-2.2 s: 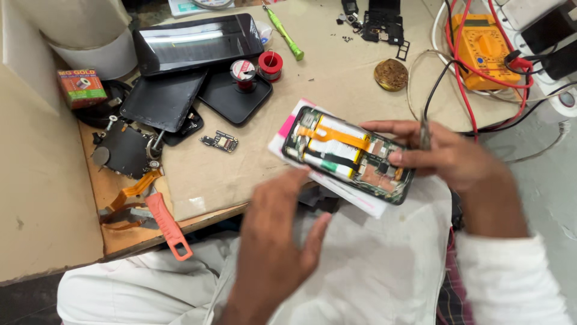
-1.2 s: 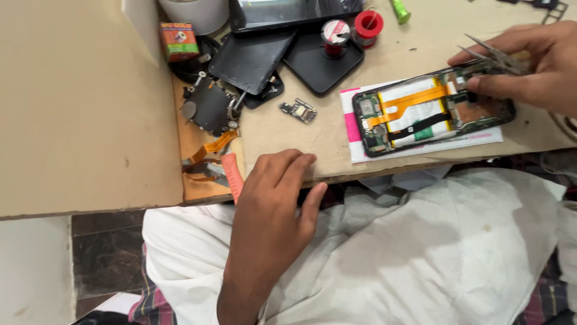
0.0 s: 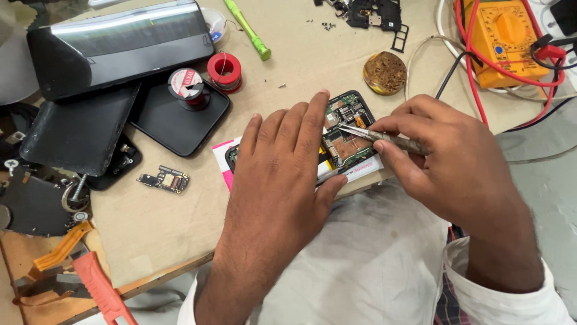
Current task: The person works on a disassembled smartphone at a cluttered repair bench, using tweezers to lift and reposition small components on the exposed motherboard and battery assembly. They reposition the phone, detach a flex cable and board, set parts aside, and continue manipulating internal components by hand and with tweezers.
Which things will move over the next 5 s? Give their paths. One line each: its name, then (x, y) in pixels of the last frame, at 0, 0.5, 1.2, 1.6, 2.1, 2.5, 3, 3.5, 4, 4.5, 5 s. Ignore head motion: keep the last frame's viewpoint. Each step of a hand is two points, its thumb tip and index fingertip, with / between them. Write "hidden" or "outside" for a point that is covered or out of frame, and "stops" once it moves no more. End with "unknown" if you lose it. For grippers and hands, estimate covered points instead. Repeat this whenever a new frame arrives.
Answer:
metal tweezers: (383, 138) (383, 136) (381, 139) (381, 139) (402, 106) (395, 100) (401, 99) (400, 102) (389, 106) (386, 113) (387, 114)
right hand: (382, 148)/(377, 131) (379, 144)/(376, 125) (376, 145)/(375, 125) (375, 144)/(375, 127) (400, 117)/(401, 101) (398, 110)/(402, 93) (398, 108)/(400, 88) (392, 113)/(394, 92) (386, 116)/(389, 93) (380, 121)/(383, 105) (379, 122)/(379, 101)

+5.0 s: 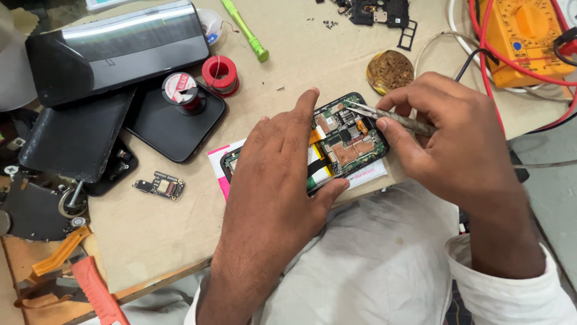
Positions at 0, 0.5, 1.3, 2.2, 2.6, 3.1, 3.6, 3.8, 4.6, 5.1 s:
metal tweezers: (391, 117) (392, 117) (423, 141) (393, 160) (390, 206) (450, 156) (435, 155) (436, 156) (432, 157) (430, 166)
left hand: (345, 190)/(308, 93) (344, 191)/(306, 93) (345, 178)/(336, 159) (339, 188)/(336, 176) (353, 189)/(354, 168) (345, 206)/(342, 194) (348, 205)/(342, 194) (348, 205)/(343, 193) (341, 202)/(341, 194) (340, 203)/(342, 197)
right hand: (382, 126)/(382, 104) (384, 125)/(386, 109) (409, 146)/(411, 124) (382, 164)/(384, 147) (378, 205)/(376, 195) (435, 165)/(438, 144) (424, 162)/(428, 144) (417, 161)/(423, 146) (412, 157)/(420, 145) (410, 163)/(421, 150)

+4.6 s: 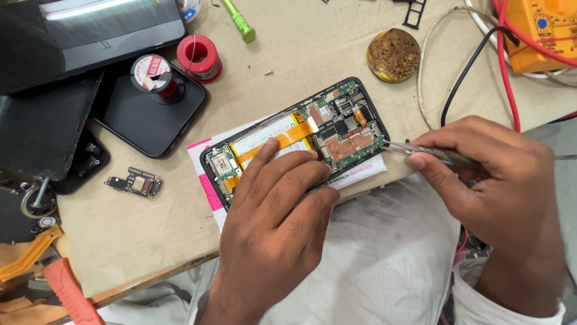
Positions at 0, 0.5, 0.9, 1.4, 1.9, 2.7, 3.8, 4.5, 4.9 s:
metal tweezers: (433, 153) (430, 162) (436, 172) (433, 171) (430, 175) (419, 183) (398, 182) (399, 183) (429, 176)
left hand: (332, 202)/(331, 196) (330, 204)/(333, 198) (333, 214)/(333, 206) (333, 212)/(334, 205) (330, 212)/(326, 175) (357, 194)/(328, 118) (342, 177)/(325, 101) (345, 177)/(321, 93) (345, 171)/(298, 71)
right hand: (411, 153)/(420, 139) (409, 159)/(421, 145) (412, 166)/(426, 152) (408, 164)/(418, 153) (406, 167)/(420, 156) (391, 177)/(401, 159) (377, 180)/(388, 164) (374, 178)/(388, 165) (399, 167)/(414, 152)

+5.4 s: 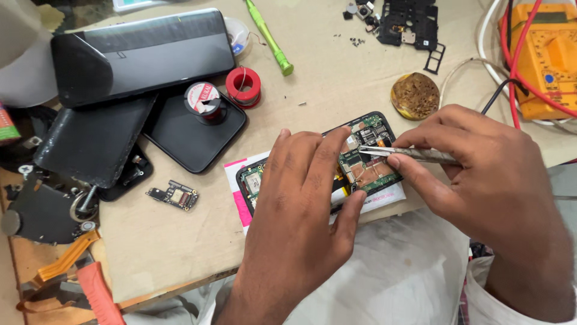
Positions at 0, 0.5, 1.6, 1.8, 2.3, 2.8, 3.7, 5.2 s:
opened smartphone chassis with battery: (318, 167) (319, 167) (321, 167) (323, 168) (324, 176) (323, 177) stops
metal tweezers: (408, 153) (404, 154) (411, 153) (429, 151) (428, 160) (427, 163) (447, 175) (444, 189)
left hand: (359, 197)/(343, 126) (356, 197)/(331, 132) (363, 209)/(354, 115) (360, 214)/(353, 118) (347, 134)/(346, 119) (354, 121)/(350, 128) (360, 129)/(354, 124) (362, 130)/(354, 121)
right hand: (394, 163)/(401, 143) (389, 156)/(393, 138) (393, 154)/(399, 136) (405, 155)/(417, 130) (406, 168)/(405, 140) (411, 179)/(405, 146) (436, 182)/(442, 164) (429, 182)/(437, 169)

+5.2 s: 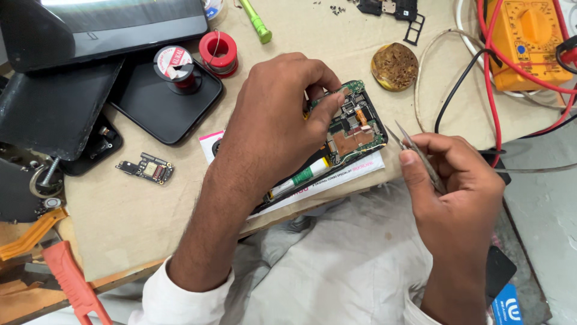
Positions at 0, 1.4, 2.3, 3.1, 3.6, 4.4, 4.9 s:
metal tweezers: (419, 158) (421, 157) (421, 154) (447, 239) (450, 234) (452, 230) hidden
green motherboard with black flex cable: (350, 125) (350, 120) (364, 107) (203, 101) (38, 91) (101, 91) (78, 110)
left hand: (340, 99)/(332, 90) (344, 84)/(338, 86) (337, 85)/(352, 65) (154, 69)/(178, 44) outside (58, 86)/(34, 74) (52, 175)/(7, 157)
right hand: (405, 152)/(413, 140) (395, 160)/(405, 138) (400, 157)/(405, 141) (465, 224)/(446, 225) unknown

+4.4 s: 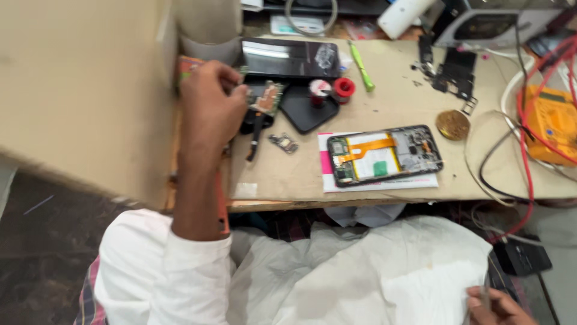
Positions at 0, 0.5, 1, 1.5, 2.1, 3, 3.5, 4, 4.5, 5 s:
left hand: (241, 87)/(232, 78) (256, 120)/(240, 106) outside/(361, 320) (368, 324)/(352, 320) unknown
right hand: (461, 284)/(465, 278) (438, 324)/(444, 323) outside (447, 279)/(448, 299) unknown

